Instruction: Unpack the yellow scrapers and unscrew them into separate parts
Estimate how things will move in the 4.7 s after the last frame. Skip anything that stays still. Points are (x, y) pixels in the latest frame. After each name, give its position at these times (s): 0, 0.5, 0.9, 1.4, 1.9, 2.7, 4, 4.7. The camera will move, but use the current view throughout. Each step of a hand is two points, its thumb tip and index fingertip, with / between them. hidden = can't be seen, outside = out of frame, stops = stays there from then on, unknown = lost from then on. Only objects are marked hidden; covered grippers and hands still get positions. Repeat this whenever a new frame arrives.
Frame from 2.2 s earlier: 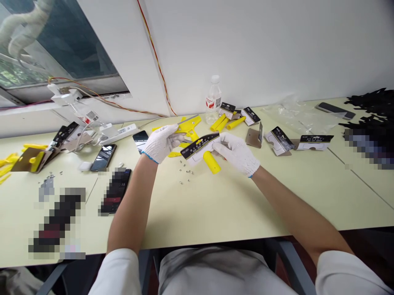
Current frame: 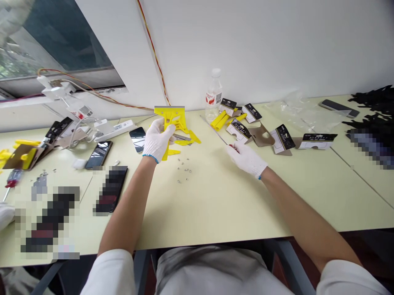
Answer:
red-handled screwdriver: (229, 146) (211, 153) (211, 153) (215, 157) (212, 155) (214, 157) stops
yellow scraper with blade: (168, 125) (175, 128) (180, 130) (179, 130) (181, 133) (181, 133) (182, 136) (181, 138)
left hand: (176, 125)/(171, 122) (183, 133)/(181, 130) (185, 137)/(184, 131) (181, 136)/(181, 125) (180, 138)/(184, 130) (180, 138)/(183, 133) (182, 142)/(181, 144) (181, 144)/(178, 147)
right hand: (224, 147)/(232, 153) (212, 158)/(220, 166) (212, 158)/(216, 167) (215, 154)/(219, 169) (213, 158)/(220, 169) (213, 159)/(219, 169) (212, 160)/(220, 174) (214, 159)/(221, 169)

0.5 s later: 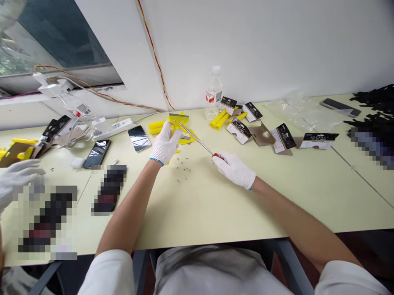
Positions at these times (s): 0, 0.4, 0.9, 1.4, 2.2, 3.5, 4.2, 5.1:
yellow scraper with blade: (174, 127) (179, 129) (178, 129) (180, 132) (180, 132) stops
left hand: (182, 132)/(180, 128) (184, 136)/(183, 130) (180, 135)/(181, 124) (179, 137)/(183, 129) (179, 137)/(183, 132) (182, 141)/(180, 143) (180, 143)/(177, 146) (180, 142)/(178, 145)

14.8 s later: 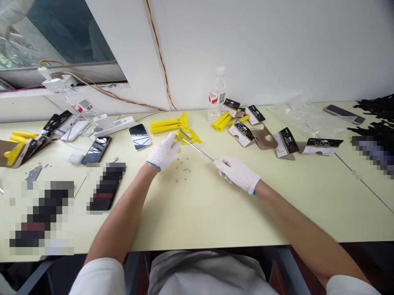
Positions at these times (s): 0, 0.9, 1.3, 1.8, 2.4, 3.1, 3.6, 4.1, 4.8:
red-handled screwdriver: (212, 160) (215, 160) (230, 150) (227, 154) (227, 154) (227, 154) (229, 149) (224, 153) (215, 158)
yellow scraper with blade: (179, 137) (177, 137) (180, 144) (184, 146) (186, 148) (174, 148) (164, 149) (173, 138) (174, 138)
left hand: (179, 143)/(176, 145) (176, 143)/(173, 145) (175, 149)/(179, 141) (179, 152)/(182, 150) (180, 154)/(183, 151) unknown
right hand: (213, 163)/(219, 172) (214, 166)/(223, 169) (234, 154)/(236, 156) (194, 157)/(194, 155) (187, 150)/(190, 154) (190, 163)/(192, 162) (231, 156)/(238, 158) unknown

